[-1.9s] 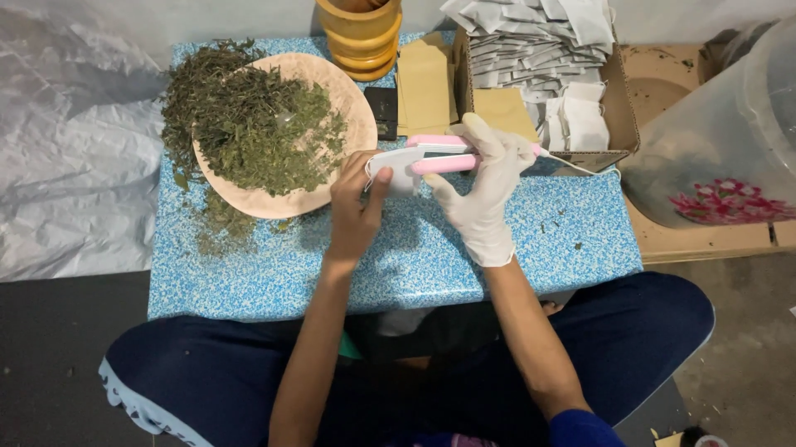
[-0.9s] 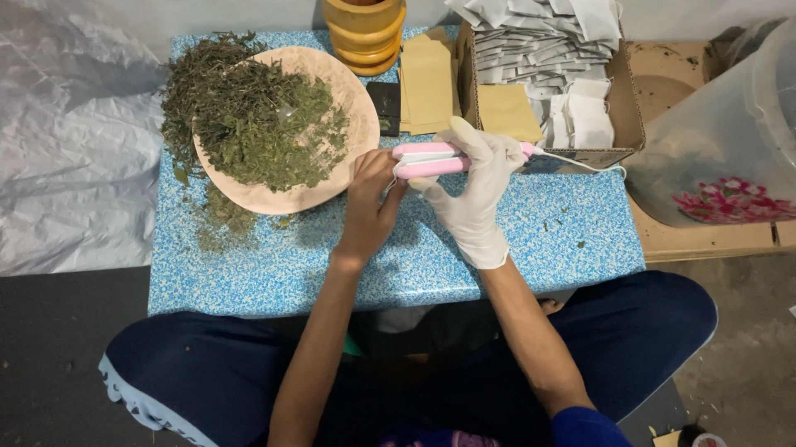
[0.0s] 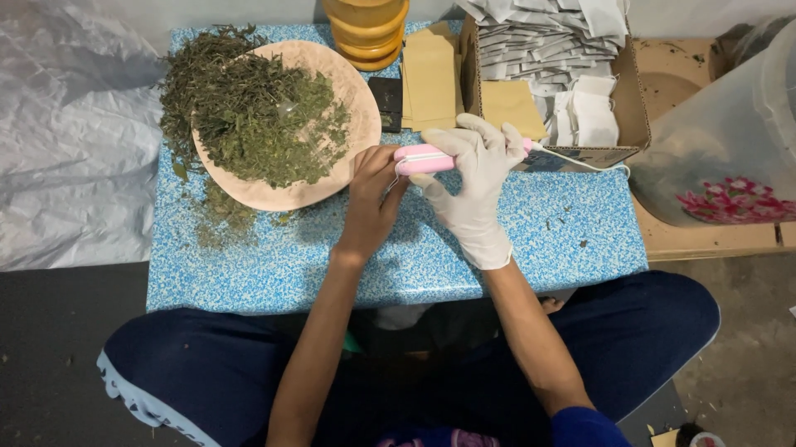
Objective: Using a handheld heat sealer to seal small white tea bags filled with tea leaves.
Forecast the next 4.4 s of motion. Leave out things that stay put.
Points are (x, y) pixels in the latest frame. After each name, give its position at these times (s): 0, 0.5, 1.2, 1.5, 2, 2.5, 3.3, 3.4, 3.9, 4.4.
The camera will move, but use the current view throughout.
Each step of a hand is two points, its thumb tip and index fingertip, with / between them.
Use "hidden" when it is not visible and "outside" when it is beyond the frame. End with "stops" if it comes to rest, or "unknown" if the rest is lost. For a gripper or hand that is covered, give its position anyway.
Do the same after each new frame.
white tea bag with string: (420, 160) (414, 176) (410, 184) (411, 184) (411, 179) stops
left hand: (409, 166)/(425, 158) (412, 167)/(423, 162) (404, 172)/(412, 163) (403, 171)/(410, 173) (404, 177)/(425, 164) (409, 165)/(422, 169) (413, 164)/(417, 175) stops
right hand: (404, 187)/(421, 132) (414, 187)/(427, 140) (393, 175)/(410, 142) (396, 182)/(409, 144) (404, 181)/(418, 140) (406, 182)/(423, 139) (406, 182)/(427, 138) stops

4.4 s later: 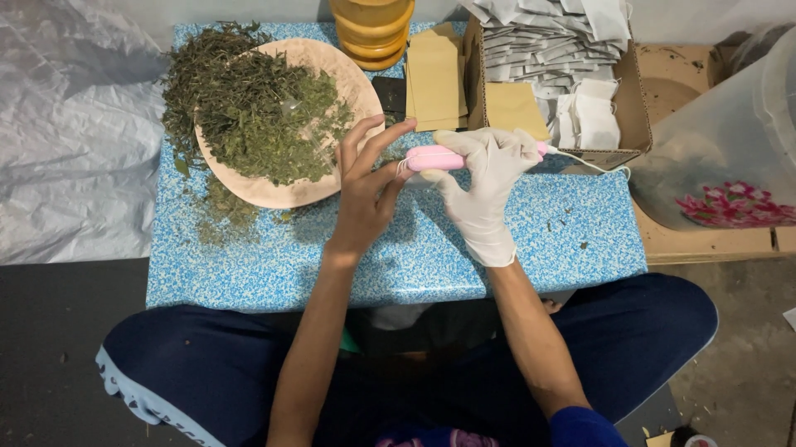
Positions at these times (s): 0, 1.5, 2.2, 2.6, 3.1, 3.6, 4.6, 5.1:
pink handheld heat sealer: (460, 156) (477, 151) (481, 149) (428, 194) (441, 205) stops
white tea bag with string: (417, 175) (411, 170) (351, 146) (352, 147) (403, 181) (414, 218) stops
left hand: (417, 163)/(417, 174) (405, 158)/(410, 162) (333, 140)/(343, 133) (338, 136)/(347, 139) (402, 175)/(392, 156) (410, 173)/(409, 152) (416, 134)/(420, 92) (431, 126)/(426, 92)
right hand: (410, 176)/(436, 139) (433, 171)/(455, 134) (438, 167)/(462, 120) (392, 222)/(405, 171) (424, 199)/(437, 151) (443, 173)/(453, 130) (399, 110)/(436, 82) (399, 113)/(426, 84)

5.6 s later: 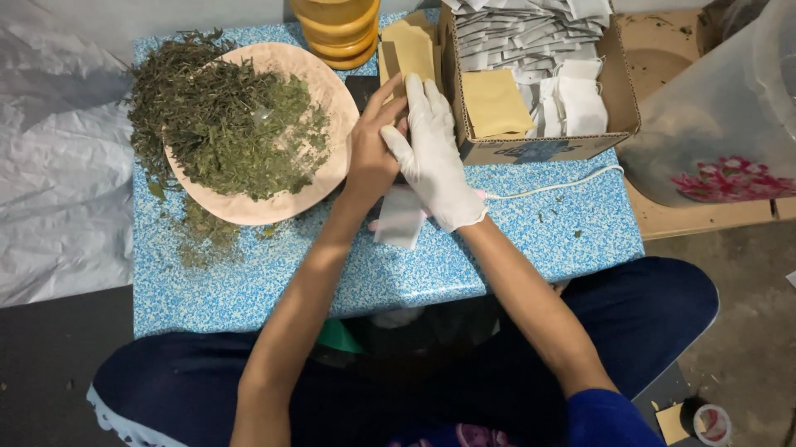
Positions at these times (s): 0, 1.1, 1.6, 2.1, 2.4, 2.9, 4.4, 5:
tan paper envelope: (412, 67) (392, 168) (385, 180) (372, 168) (385, 161) (399, 158) (417, 174) (395, 156)
left hand: (406, 127)/(415, 97) (353, 152)/(346, 134) (341, 159)/(345, 148) (428, 199)/(409, 193) (427, 200)/(400, 202) (415, 198)/(398, 196) (412, 200)/(397, 209) (402, 198)/(394, 215)
right hand: (386, 134)/(412, 78) (453, 167)/(440, 137) (428, 178)/(427, 178) (413, 188)/(417, 196) (408, 200)/(413, 208) (402, 206)/(410, 209) (413, 201)/(416, 207) (396, 199)/(400, 166)

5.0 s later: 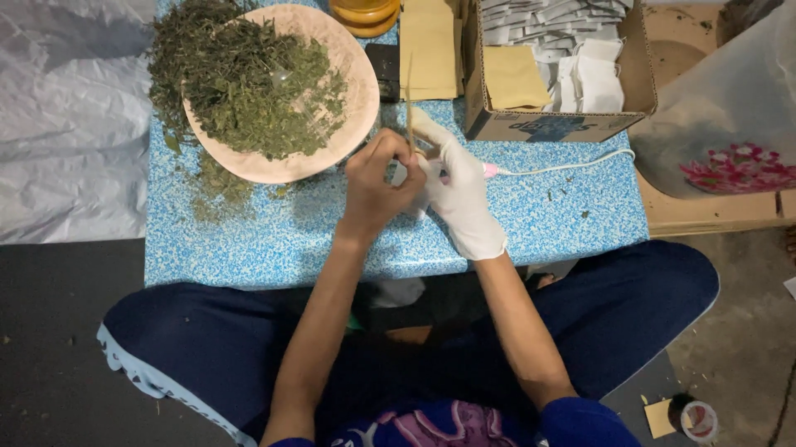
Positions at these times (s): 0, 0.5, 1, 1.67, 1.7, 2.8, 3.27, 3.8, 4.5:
white tea bag with string: (413, 199) (413, 199) (413, 199) (413, 199) (413, 199) (413, 199) (413, 199) (413, 199) (417, 180)
tan paper envelope: (409, 114) (427, 134) (440, 124) (429, 150) (429, 151) (431, 168) (430, 170) (392, 153) (384, 133)
left hand: (414, 151)/(406, 166) (429, 163)/(418, 175) (457, 177)/(452, 111) (391, 131)/(386, 95) (390, 131)/(384, 95) (427, 195)/(435, 131) (454, 215)/(450, 121) (422, 183)/(410, 127) (420, 158)/(391, 111)
right hand: (408, 155)/(414, 121) (415, 155)/(424, 109) (447, 170)/(445, 135) (441, 149)/(442, 141) (444, 141)/(444, 139) (439, 176)/(442, 155) (426, 178)/(429, 155) (455, 138)/(433, 123) (419, 159)/(419, 154)

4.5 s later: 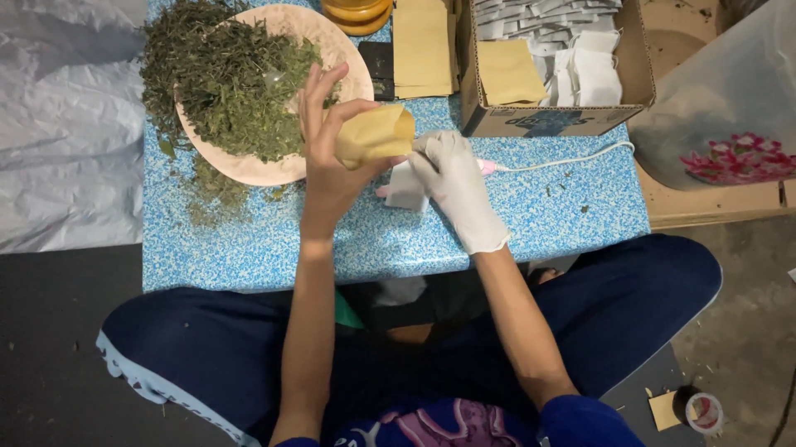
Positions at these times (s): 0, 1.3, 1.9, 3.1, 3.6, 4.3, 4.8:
white tea bag with string: (407, 186) (451, 127) (449, 130) (439, 117) (444, 131) (436, 127) (427, 131)
tan paper envelope: (374, 135) (375, 133) (381, 135) (384, 133) (395, 142) stops
left hand: (412, 160)/(381, 112) (424, 158)/(388, 97) (430, 162)/(396, 99) (435, 152)/(389, 96) (424, 163)/(415, 113) (426, 154)/(393, 101) (436, 154)/(395, 104)
right hand: (412, 159)/(412, 154) (484, 125)/(478, 115) (477, 126)/(469, 121) (435, 151)/(442, 108) (459, 149)/(473, 86) (438, 149)/(434, 122) (425, 164)/(422, 121)

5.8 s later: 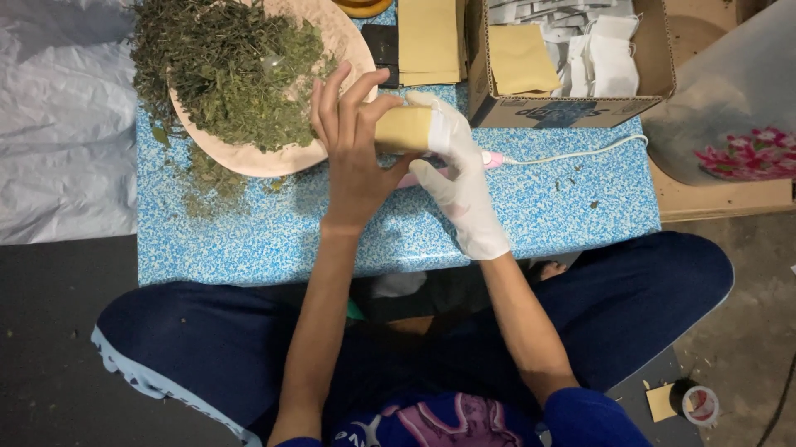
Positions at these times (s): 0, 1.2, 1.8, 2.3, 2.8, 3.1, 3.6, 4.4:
right hand: (413, 173)/(405, 116) (440, 152)/(443, 129) (439, 167)/(441, 122) (447, 190)/(441, 115) (415, 184)/(416, 129) (413, 170)/(420, 128) (408, 172)/(413, 127) (425, 170)/(450, 123)

